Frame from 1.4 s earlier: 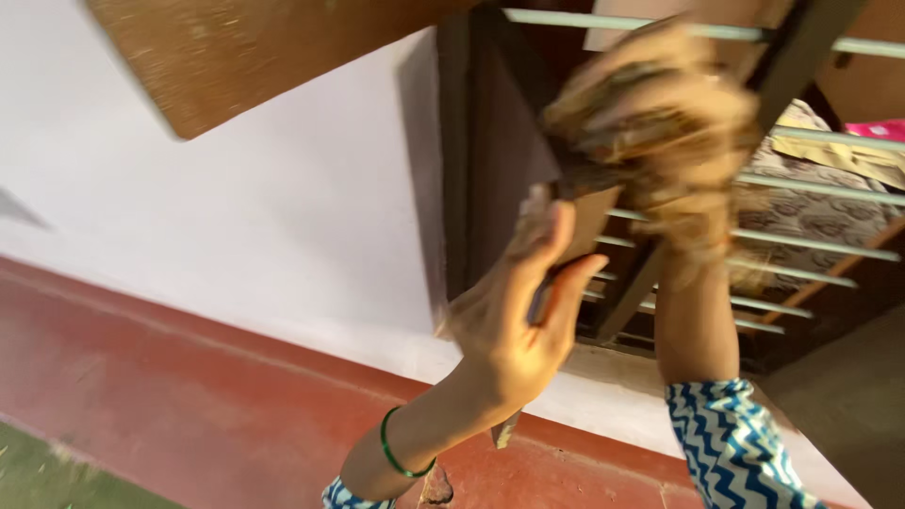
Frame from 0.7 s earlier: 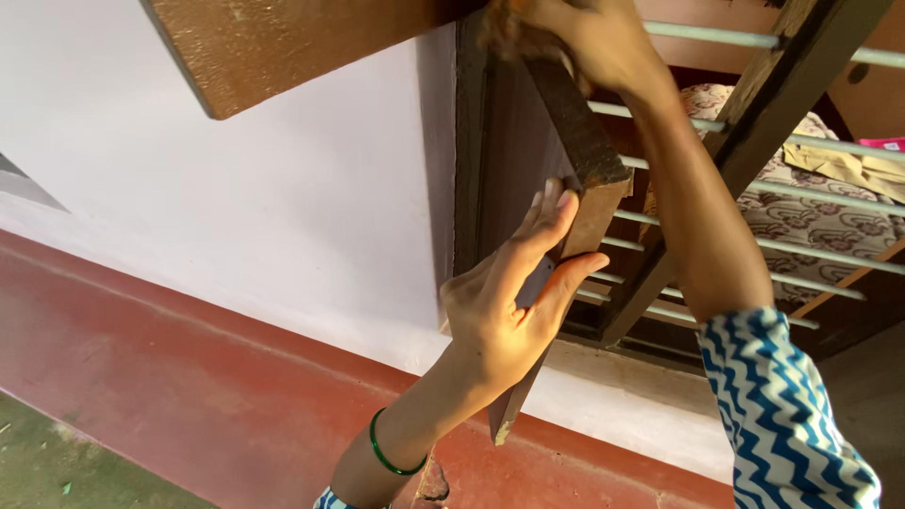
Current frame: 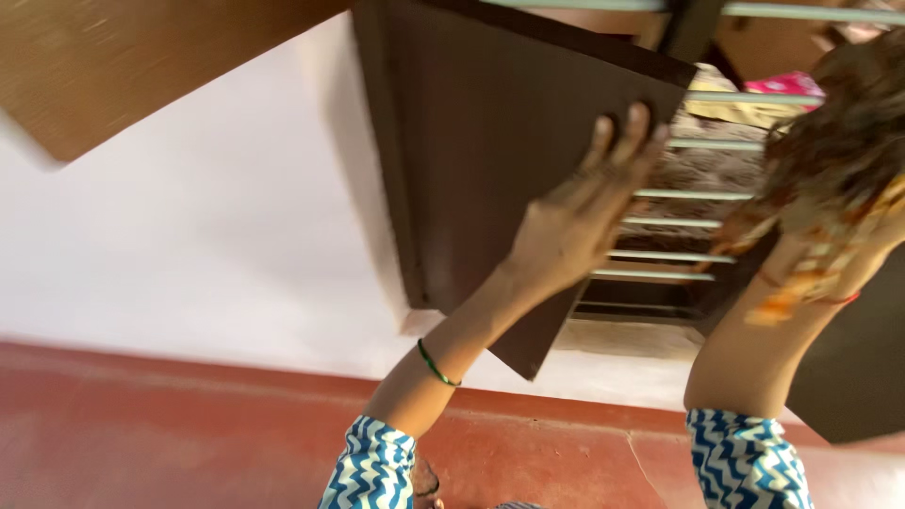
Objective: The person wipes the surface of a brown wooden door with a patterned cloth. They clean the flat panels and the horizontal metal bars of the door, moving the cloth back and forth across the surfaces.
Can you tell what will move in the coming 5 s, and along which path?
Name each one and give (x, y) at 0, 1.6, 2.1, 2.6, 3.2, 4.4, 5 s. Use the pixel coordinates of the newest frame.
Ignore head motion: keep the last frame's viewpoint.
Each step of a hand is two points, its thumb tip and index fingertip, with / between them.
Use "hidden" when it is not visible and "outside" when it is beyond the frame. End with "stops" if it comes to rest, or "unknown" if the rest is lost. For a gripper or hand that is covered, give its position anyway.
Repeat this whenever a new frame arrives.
brown patterned cloth: (834, 141) hidden (425, 144) (395, 110) (403, 247) (557, 342) (572, 338)
brown wooden shutter panel: (509, 163) (498, 166) (533, 155) stops
left hand: (635, 187)/(650, 138) (414, 192)/(433, 145) (353, 177)/(368, 160) (311, 180)/(299, 160) (319, 181)/(317, 160) (368, 200)/(387, 178) (529, 210)/(535, 180)

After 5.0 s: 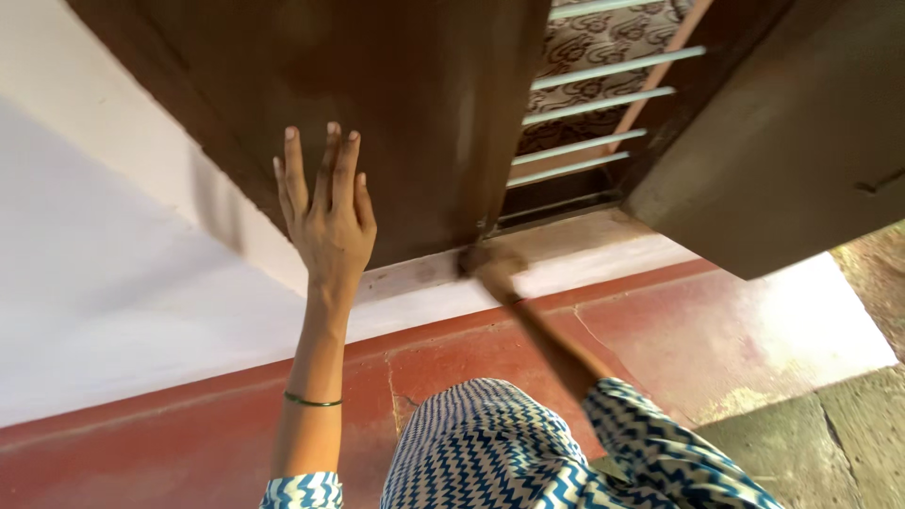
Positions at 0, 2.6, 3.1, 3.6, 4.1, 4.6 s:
brown patterned cloth: (481, 262) (568, 203) (498, 239) (396, 245) (144, 110) (272, 293)
brown wooden shutter panel: (368, 99) (280, 211) (175, 263) (99, 300) (17, 304) (18, 242)
left hand: (361, 169)/(353, 131) (151, 158)/(124, 146) unknown
right hand: (482, 256)/(475, 240) (560, 217)/(554, 200) (499, 243)/(496, 231) (399, 254)/(390, 230) (167, 129)/(127, 66) (274, 322)/(255, 327)

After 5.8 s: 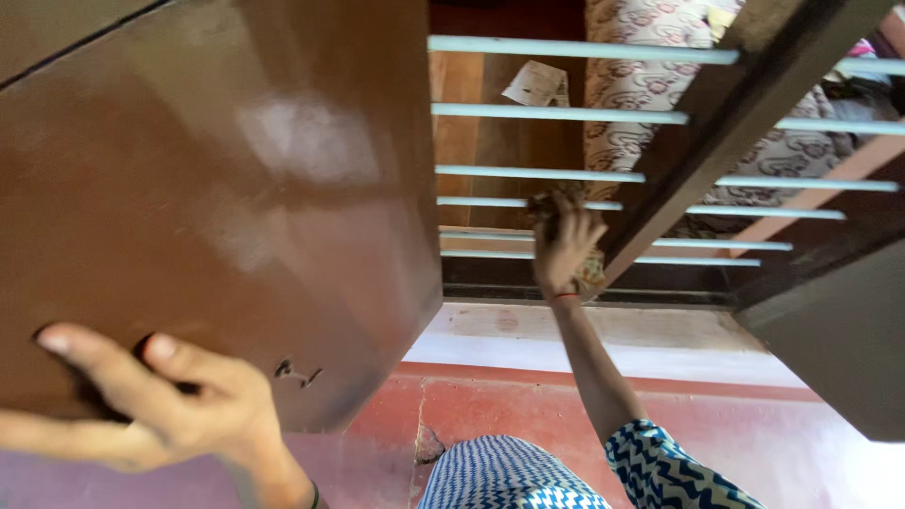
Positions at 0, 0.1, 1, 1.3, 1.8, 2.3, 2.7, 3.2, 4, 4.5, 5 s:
brown patterned cloth: (559, 219) (535, 220) (562, 272) (558, 245) (467, 243) (460, 199) (467, 228) (468, 295) (554, 294) (530, 297) (536, 301)
brown wooden shutter panel: (240, 226) (248, 215) (329, 251) stops
left hand: (151, 354)/(55, 335) (148, 354)/(49, 341) (471, 289)/(472, 263) (485, 285)/(473, 252) (486, 295)/(477, 273) (495, 313)/(487, 306) (526, 319)/(515, 326) (553, 312)/(550, 291) (517, 252)/(521, 238) (519, 248)/(522, 240) (515, 254)/(515, 249)
right hand: (546, 213)/(558, 191) (522, 220)/(528, 196) (552, 277)/(567, 247) (558, 255)/(568, 225) (458, 262)/(452, 235) (471, 219)/(465, 194) (461, 250)/(449, 227) (473, 317)/(466, 299) (539, 305)/(531, 290) (521, 298)/(520, 284) (529, 291)/(525, 272)

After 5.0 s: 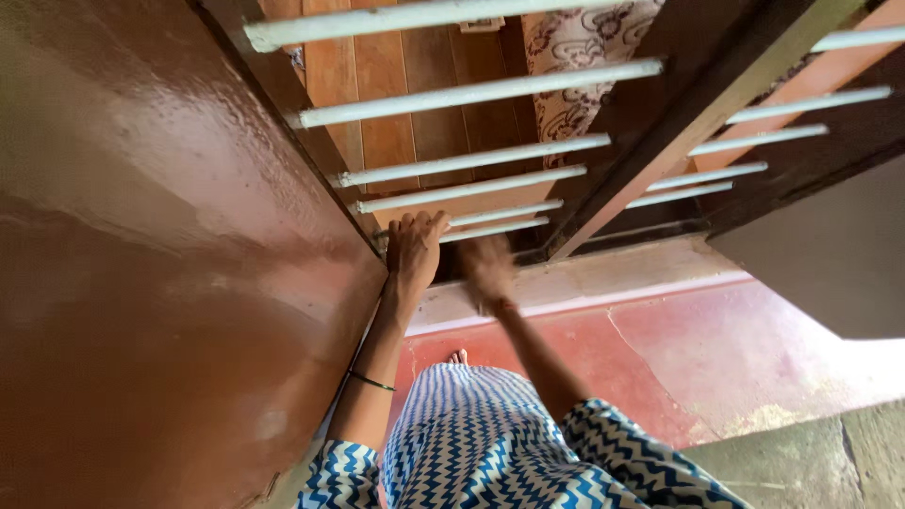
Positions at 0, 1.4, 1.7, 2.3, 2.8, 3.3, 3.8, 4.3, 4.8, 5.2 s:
brown patterned cloth: (481, 269) (509, 304) (527, 286) (497, 297) (497, 297) (485, 295) (474, 292) (491, 299) stops
left hand: (444, 226)/(443, 219) (437, 232)/(441, 227) (435, 233)/(436, 227) (440, 234)/(439, 226) (437, 234)/(440, 229) (433, 236)/(439, 220) (429, 234)/(436, 216) stops
right hand: (472, 257)/(465, 237) (510, 240)/(516, 209) (473, 262)/(467, 236) (505, 245)/(503, 224) (516, 256)/(520, 235) (389, 277)/(387, 264) (467, 294)/(465, 283) (509, 268)/(511, 253) (513, 249)/(522, 239) (527, 242)/(527, 220)

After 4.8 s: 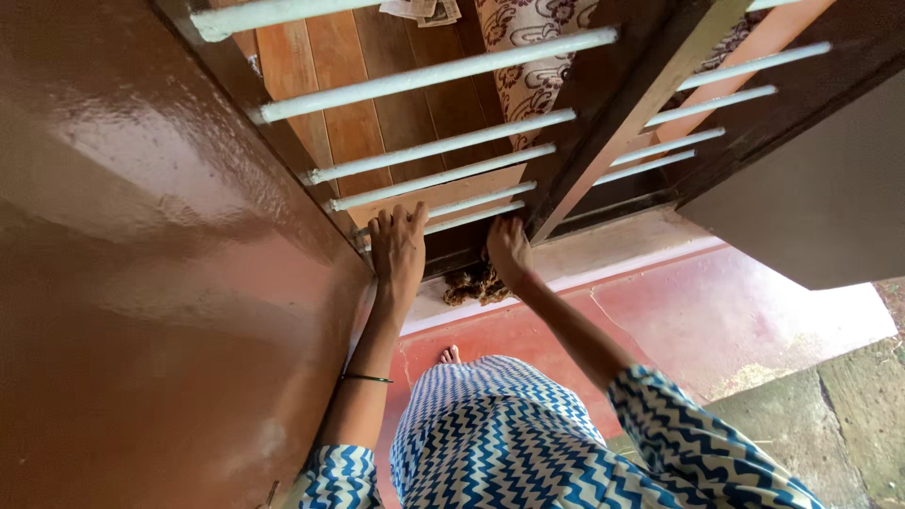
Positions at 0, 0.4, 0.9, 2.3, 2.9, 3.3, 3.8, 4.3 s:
brown patterned cloth: (477, 283) (477, 283) (476, 274) (635, 195) (606, 240) (528, 116) (631, 127) (501, 142)
left hand: (411, 225)/(418, 206) (409, 228)/(419, 202) (412, 229)/(421, 209) (542, 221)/(545, 191) (593, 237)/(547, 218) (533, 130)/(501, 126) (595, 101)/(626, 60) (466, 136)/(462, 106)
right hand: (496, 234)/(503, 223) (509, 224)/(507, 203) (419, 283)/(412, 271) (623, 192)/(629, 174) (599, 235)/(595, 213) (593, 148)/(677, 110) (579, 152)/(654, 119) (591, 152)/(655, 128)

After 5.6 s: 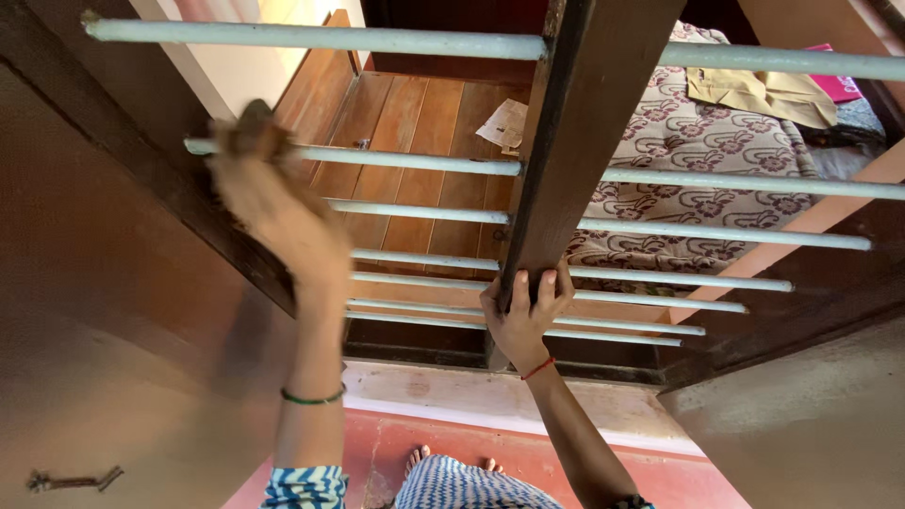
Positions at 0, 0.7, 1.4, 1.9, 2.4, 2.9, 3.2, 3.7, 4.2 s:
brown patterned cloth: (262, 148) (345, 227) (369, 235) (457, 231) (286, 164) (204, 134) (311, 191) (288, 157) (212, 123)
left hand: (286, 147)/(265, 115) (305, 163)/(284, 125) (367, 251)/(342, 196) (329, 241)/(292, 195) (316, 248)/(281, 185) (328, 236)/(307, 190) (313, 231)/(312, 187) (300, 278)/(279, 235) (313, 228)/(234, 167)
right hand: (501, 278)/(521, 270) (500, 277)/(521, 269) (370, 308)/(382, 277) (473, 233)/(488, 224) (269, 171)/(228, 126) (189, 149)/(167, 87) (327, 156)/(323, 127) (280, 167)/(266, 121) (452, 180)/(462, 127)

